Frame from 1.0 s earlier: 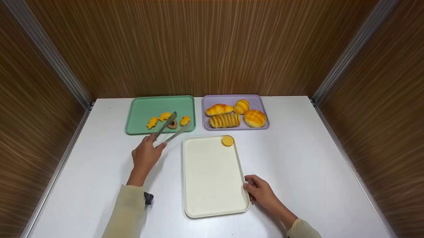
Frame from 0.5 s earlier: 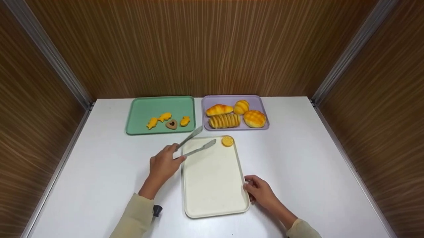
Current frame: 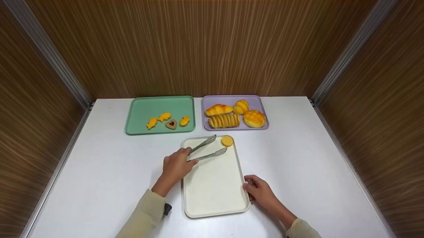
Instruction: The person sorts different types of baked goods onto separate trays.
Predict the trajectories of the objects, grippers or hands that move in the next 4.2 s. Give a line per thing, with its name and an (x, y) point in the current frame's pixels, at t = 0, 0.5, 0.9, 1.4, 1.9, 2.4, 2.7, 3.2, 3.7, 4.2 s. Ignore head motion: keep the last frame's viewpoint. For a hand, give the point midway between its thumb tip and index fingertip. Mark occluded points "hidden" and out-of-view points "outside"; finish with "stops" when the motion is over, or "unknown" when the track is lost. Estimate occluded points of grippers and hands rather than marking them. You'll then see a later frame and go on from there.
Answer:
metal tongs: (205, 150) (208, 147) (213, 145) (214, 144) (213, 144) (205, 141) (199, 137) (183, 126) (173, 118) (172, 118)
round yellow biscuit: (227, 141) (227, 141) (227, 141) (228, 140) (227, 140) (219, 136) (213, 132) (196, 119) (183, 110) (180, 111)
left hand: (198, 153) (203, 150) (207, 147) (209, 147) (208, 147) (200, 144) (194, 141) (180, 130) (171, 124) (172, 123)

